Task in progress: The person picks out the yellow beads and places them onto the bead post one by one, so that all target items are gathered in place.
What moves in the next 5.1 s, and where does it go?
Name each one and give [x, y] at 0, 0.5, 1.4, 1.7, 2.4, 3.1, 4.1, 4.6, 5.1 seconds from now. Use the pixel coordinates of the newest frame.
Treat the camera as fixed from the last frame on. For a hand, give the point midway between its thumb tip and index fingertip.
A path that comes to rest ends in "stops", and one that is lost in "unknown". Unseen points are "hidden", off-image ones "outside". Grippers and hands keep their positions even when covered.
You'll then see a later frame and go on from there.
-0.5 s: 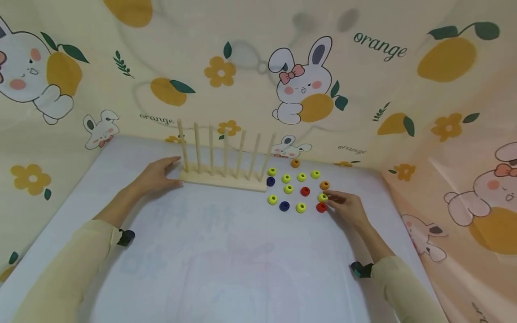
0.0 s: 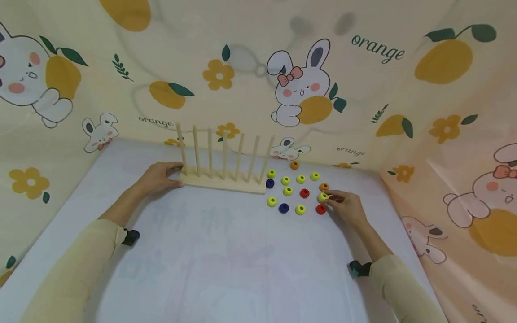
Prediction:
yellow bead: [322, 197] [322, 187] [311, 163] [301, 149] [280, 125] [253, 118] [214, 114] [195, 116] [183, 118]
right hand: [328, 197] [327, 187] [315, 164] [305, 150] [285, 126] [257, 119] [218, 116] [199, 118] [186, 120]

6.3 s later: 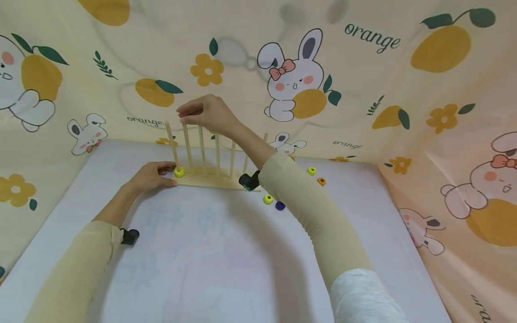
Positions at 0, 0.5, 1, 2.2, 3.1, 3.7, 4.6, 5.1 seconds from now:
right hand: [185, 117] [210, 112] [238, 113] [291, 137] [317, 157] [322, 166] [316, 171] [317, 169]

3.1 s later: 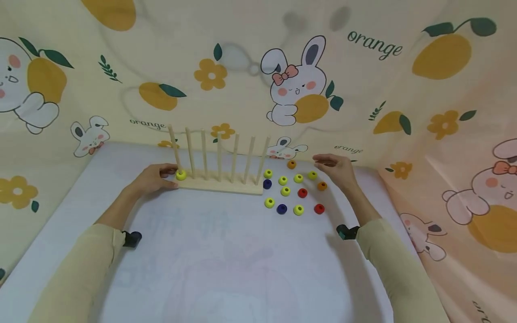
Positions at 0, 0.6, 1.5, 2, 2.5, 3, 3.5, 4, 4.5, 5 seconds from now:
yellow bead: [313, 176] [313, 176] [312, 175] [313, 174] [314, 166] [313, 161] [306, 149] [290, 137] [271, 130] [249, 124]
right hand: [319, 161] [323, 170] [317, 175] [318, 173] [318, 167] [316, 160] [310, 149] [294, 137] [274, 131] [252, 126]

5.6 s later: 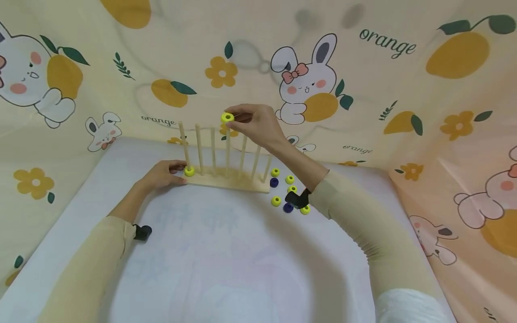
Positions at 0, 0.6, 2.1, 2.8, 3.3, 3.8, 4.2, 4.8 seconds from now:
yellow bead: [228, 118] [199, 115] [189, 167] stops
right hand: [231, 120] [202, 116] [189, 116] [225, 113] [254, 117] [278, 131] [294, 143] [311, 172]

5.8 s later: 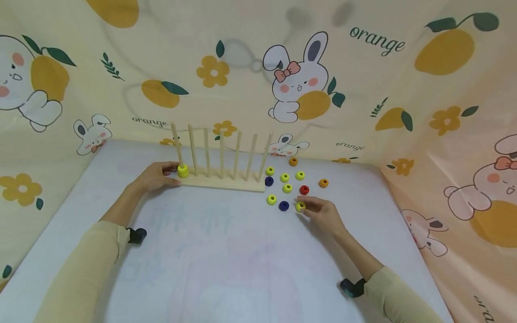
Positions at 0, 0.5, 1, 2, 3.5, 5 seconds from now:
yellow bead: [301, 206] [300, 207] [300, 200] [296, 165] [234, 124] [172, 116]
right hand: [304, 205] [303, 206] [303, 200] [297, 166] [235, 126] [176, 117]

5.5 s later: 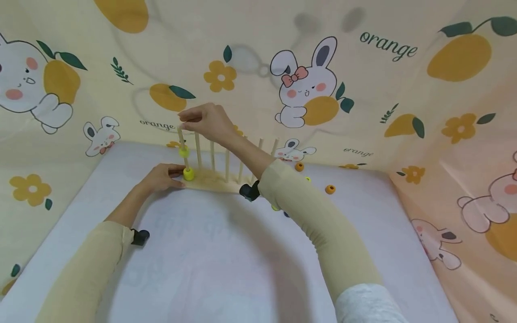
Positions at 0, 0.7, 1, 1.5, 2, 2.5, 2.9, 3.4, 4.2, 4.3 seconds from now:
right hand: [185, 121] [233, 110] [251, 112] [275, 123] [298, 141] [310, 157] [315, 168] [311, 177] stops

